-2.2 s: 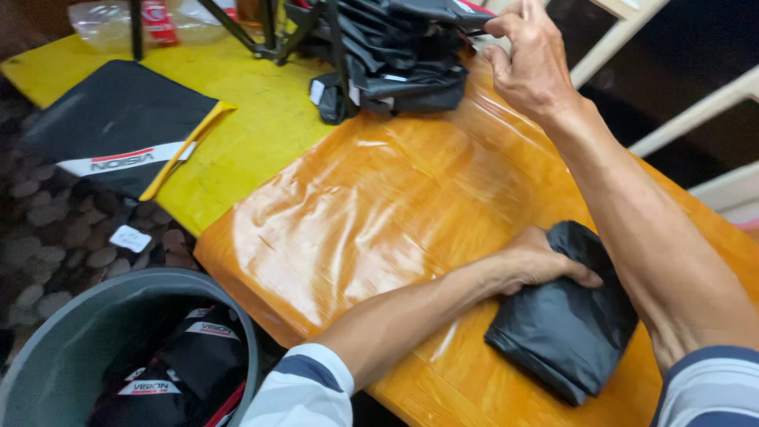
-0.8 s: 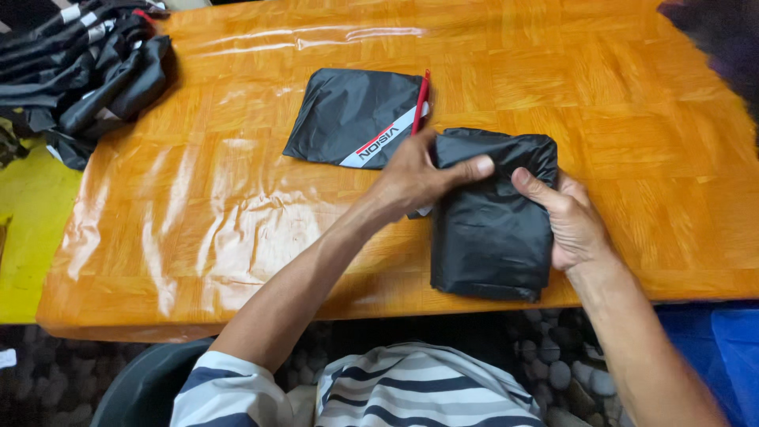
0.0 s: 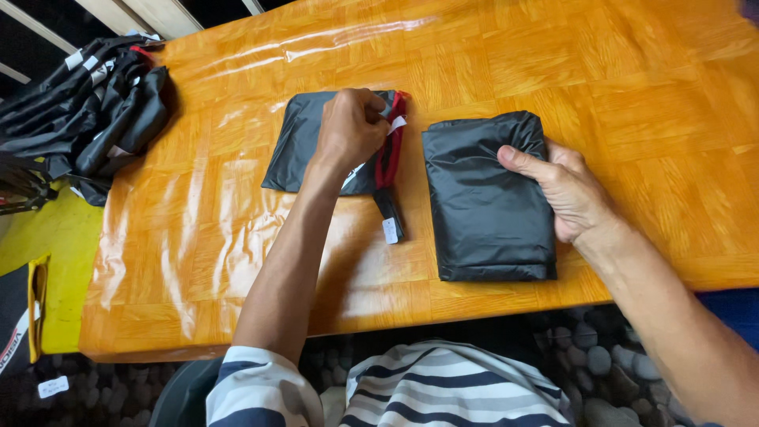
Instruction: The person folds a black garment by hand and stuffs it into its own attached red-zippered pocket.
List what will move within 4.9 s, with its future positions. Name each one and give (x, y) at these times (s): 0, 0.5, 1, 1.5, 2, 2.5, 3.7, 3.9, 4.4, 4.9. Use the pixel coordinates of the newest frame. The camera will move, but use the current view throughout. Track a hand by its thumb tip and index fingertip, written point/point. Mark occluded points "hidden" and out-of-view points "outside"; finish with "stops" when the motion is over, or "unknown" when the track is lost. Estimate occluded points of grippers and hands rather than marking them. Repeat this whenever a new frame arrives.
folded black garment: (490, 199) (446, 203) (407, 187) (403, 177) (387, 188) (399, 199) (407, 215) (406, 209) (402, 194) (399, 180)
black pouch with red zipper: (332, 142) (349, 97) (270, 56) (317, 49) (276, 59) (286, 55) (374, 101) (402, 139) (413, 160) (371, 119)
left hand: (386, 134)/(385, 116) (406, 138)/(414, 118) (373, 127)/(381, 104) (355, 121)/(364, 97) (341, 96)/(346, 92) (370, 122)/(379, 117) (400, 214)/(363, 161) (407, 226)/(372, 168) (406, 223)/(393, 191) (379, 144)/(355, 110)
right hand: (493, 159)/(501, 146) (427, 157)/(439, 140) (391, 164)/(400, 111) (371, 146)/(404, 103) (367, 127)/(365, 107) (391, 127)/(399, 104) (434, 203)/(443, 164) (440, 220)/(450, 189) (443, 214)/(454, 187) (434, 147)/(429, 123)

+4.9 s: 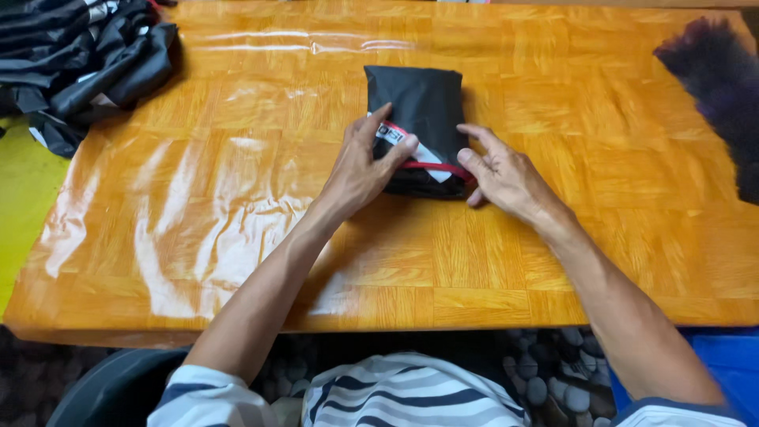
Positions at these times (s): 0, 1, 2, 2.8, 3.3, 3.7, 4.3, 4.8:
black pouch with red zipper: (417, 122) (414, 126) (415, 136) (434, 126) (427, 132) (408, 175) (398, 176) (397, 177)
left hand: (420, 147)/(394, 111) (395, 178)/(405, 145) (411, 186)/(404, 148) (391, 178)/(385, 168) (464, 80)/(496, 83) (458, 174)/(467, 153) (462, 199)/(474, 163) (463, 203)/(469, 159)
right hand: (464, 161)/(460, 138) (461, 172)/(460, 182) (438, 198)/(450, 184) (468, 163)/(478, 178) (449, 179)/(464, 191) (444, 237)/(439, 242) (453, 213)/(439, 208) (463, 202)/(458, 183)

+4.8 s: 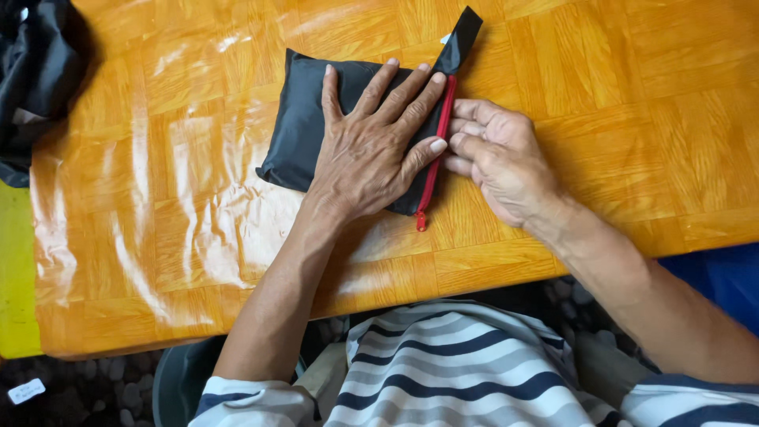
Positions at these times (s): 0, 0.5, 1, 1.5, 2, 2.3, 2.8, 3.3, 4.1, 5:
left hand: (445, 149)/(444, 84) (445, 145)/(445, 83) (447, 144)/(443, 81) (446, 143)/(446, 81) (438, 144)/(441, 81) (428, 186)/(419, 174) (410, 218)/(417, 213) (399, 216)/(403, 217) (376, 214)/(390, 225) (395, 225)/(383, 240)
right hand: (449, 142)/(439, 117) (448, 189)/(433, 155) (479, 183)/(463, 143) (437, 182)/(438, 150) (426, 188)/(444, 146) (427, 213)/(445, 194) (429, 220)/(431, 227) (440, 208)/(444, 200) (421, 192)/(404, 157) (404, 205)/(414, 164)

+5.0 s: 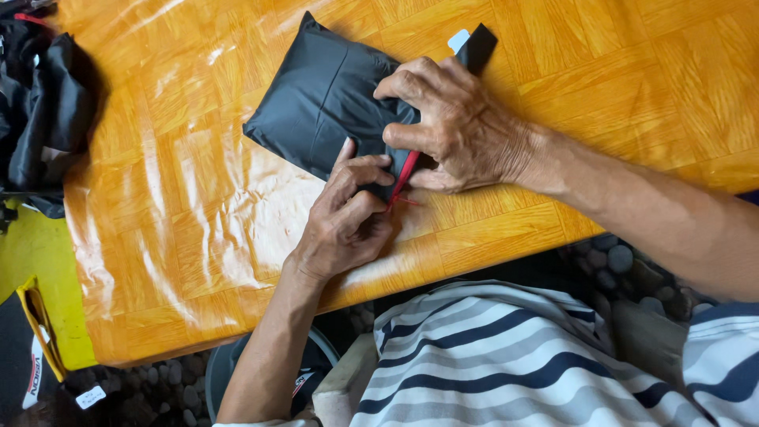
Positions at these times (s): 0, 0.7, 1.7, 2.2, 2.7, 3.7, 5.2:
black pouch with red zipper: (342, 109) (337, 108) (335, 109) (338, 105) (340, 102) (335, 104) (322, 112)
left hand: (389, 208)/(378, 224) (393, 203)/(372, 222) (387, 197)/(369, 223) (390, 198)/(371, 222) (384, 196)/(378, 216) (386, 184)/(379, 196) (355, 193)/(336, 214)
right hand: (399, 187)/(401, 143) (387, 180)/(396, 141) (396, 193)/(399, 131) (393, 173)/(406, 127) (414, 189)/(395, 122) (400, 175)/(397, 169) (387, 150)/(357, 111)

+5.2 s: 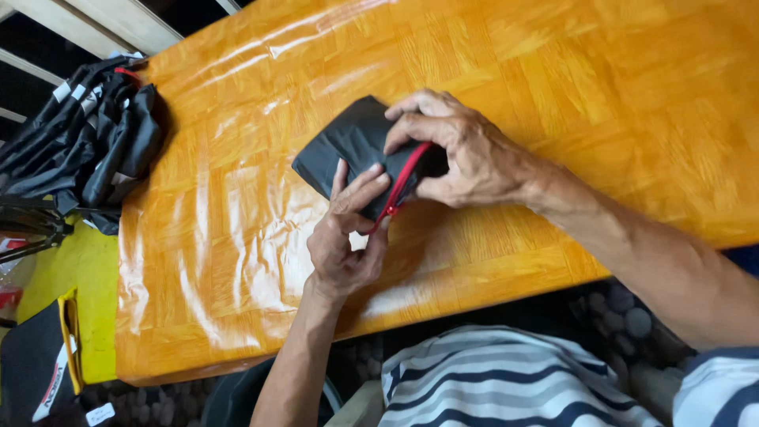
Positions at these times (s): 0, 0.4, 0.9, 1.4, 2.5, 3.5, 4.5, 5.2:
black pouch with red zipper: (365, 157) (386, 178) (376, 184) (374, 179) (373, 182) (389, 187) (369, 189) (364, 188)
left hand: (386, 224)/(369, 239) (351, 202)/(322, 212) (420, 211)/(350, 183) (416, 210)/(352, 171) (367, 211)/(361, 184) (380, 200)/(354, 196) (373, 186)/(346, 175) (368, 189)/(340, 179)
right hand: (414, 191)/(392, 158) (379, 145)/(372, 131) (388, 198)/(374, 166) (389, 181)/(382, 178) (354, 218)/(357, 197) (400, 160)/(409, 173) (374, 186)/(368, 173) (367, 206)/(364, 164)

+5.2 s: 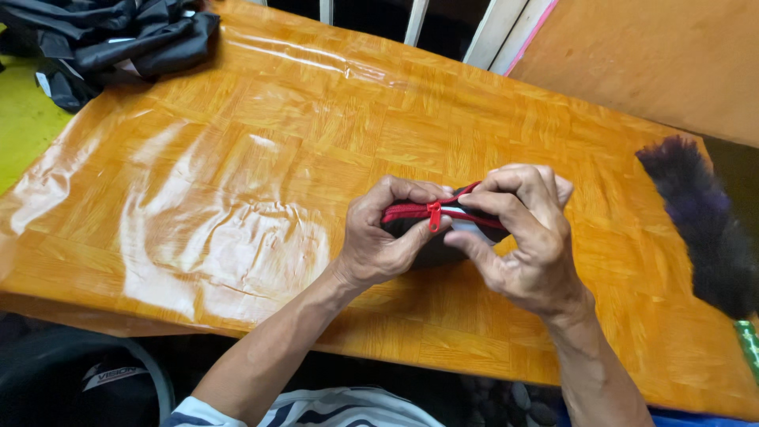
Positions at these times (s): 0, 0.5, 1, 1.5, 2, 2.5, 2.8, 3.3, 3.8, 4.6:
black pouch with red zipper: (448, 225) (431, 235) (442, 237) (443, 235) (434, 232) (440, 222) (432, 232) (484, 223) (463, 223) (455, 211)
left hand: (447, 227)/(428, 208) (446, 228)/(426, 212) (447, 235)/(429, 218) (442, 231)/(418, 214) (446, 225)/(419, 211) (454, 270)/(453, 271) (468, 313)/(453, 311) (466, 252)/(443, 254) (449, 238)/(454, 232) (441, 233)/(437, 230)
right hand: (444, 240)/(464, 209) (438, 216)/(436, 223) (465, 227)/(449, 225) (453, 230)/(451, 191) (442, 203)/(440, 202) (484, 256)/(484, 264) (481, 287)/(479, 293) (490, 270)/(514, 245) (457, 253)/(465, 235) (447, 235)/(445, 238)

